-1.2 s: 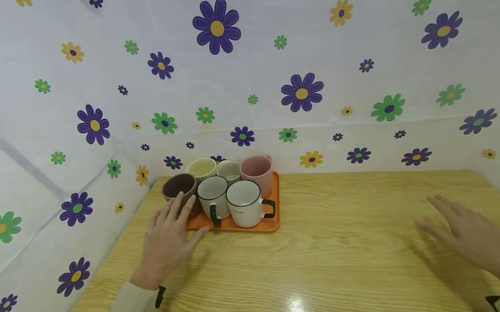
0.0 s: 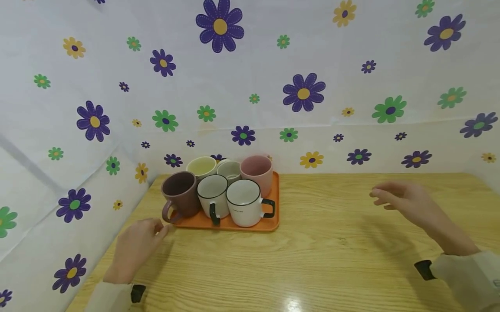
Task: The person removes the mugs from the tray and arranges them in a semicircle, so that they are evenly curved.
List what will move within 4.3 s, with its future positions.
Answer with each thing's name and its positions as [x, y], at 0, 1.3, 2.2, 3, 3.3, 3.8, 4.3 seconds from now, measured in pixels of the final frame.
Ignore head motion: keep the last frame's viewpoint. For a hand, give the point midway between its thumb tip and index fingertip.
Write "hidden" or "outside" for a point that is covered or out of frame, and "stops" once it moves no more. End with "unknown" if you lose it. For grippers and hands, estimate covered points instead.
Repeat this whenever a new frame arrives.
left hand: [170, 230] [177, 219] [179, 222] stops
right hand: [369, 189] [333, 185] [311, 190] [290, 194] [285, 194] [274, 197] [266, 201]

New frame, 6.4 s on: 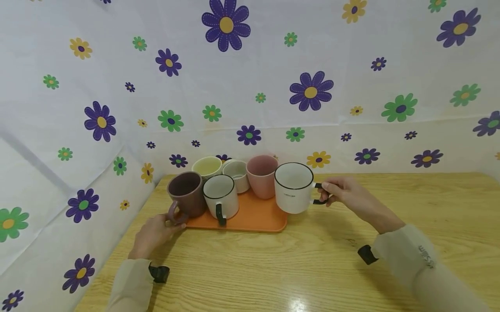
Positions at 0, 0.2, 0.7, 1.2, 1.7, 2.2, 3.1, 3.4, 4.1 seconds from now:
white mug with black rim and handle: [294, 188] [302, 185] [324, 181] [345, 182] [358, 184] [364, 186] stops
right hand: [319, 189] [328, 186] [349, 183] [371, 184] [385, 186] [392, 190] [394, 184] [396, 174] [362, 165]

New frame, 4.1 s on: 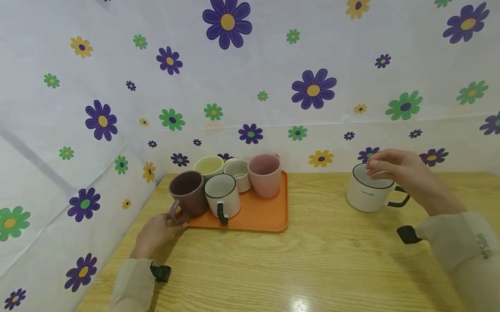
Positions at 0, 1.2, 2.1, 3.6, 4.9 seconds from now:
right hand: [366, 164] [290, 184] [261, 197] [225, 211] [240, 201]

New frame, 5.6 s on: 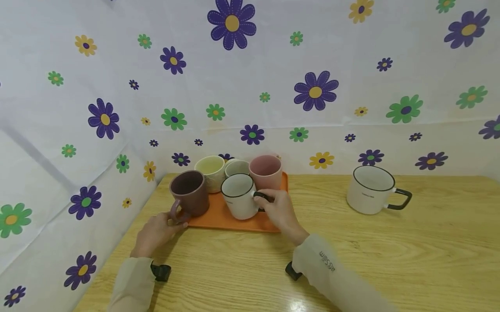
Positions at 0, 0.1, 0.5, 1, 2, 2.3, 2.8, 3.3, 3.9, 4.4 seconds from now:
white mug with black rim and handle: [240, 197] [242, 197] [248, 199] [256, 199] [286, 195] [294, 197] [307, 201] [324, 202] [345, 204] [358, 211]
right hand: [255, 195] [258, 194] [267, 194] [277, 193] [308, 192] [318, 193] [330, 196] [350, 197] [374, 201] [386, 208]

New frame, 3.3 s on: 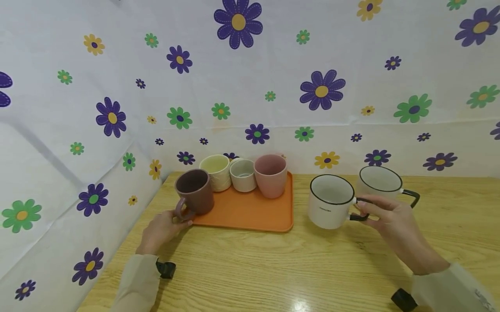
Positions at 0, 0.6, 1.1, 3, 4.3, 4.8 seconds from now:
white mug with black rim and handle: [330, 202] [351, 205] [364, 212] [392, 221] stops
right hand: [356, 197] [381, 202] [393, 209] [422, 204] [339, 179] [296, 187]

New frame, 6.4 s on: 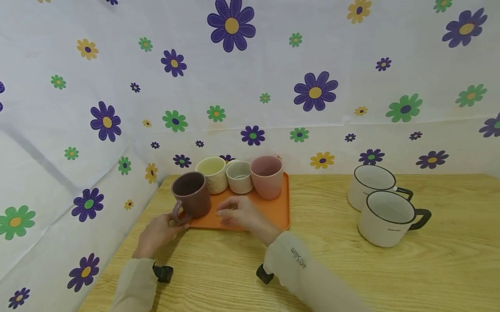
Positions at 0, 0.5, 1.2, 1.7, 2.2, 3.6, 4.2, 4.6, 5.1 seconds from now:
dark mauve mug: [191, 194] [191, 194] [191, 193] [191, 195] [200, 196] [246, 203] [273, 202] [289, 203] [314, 212]
right hand: [219, 209] [203, 209] [181, 212] [195, 212] [216, 203] [273, 214] [299, 215] [316, 218] [344, 229]

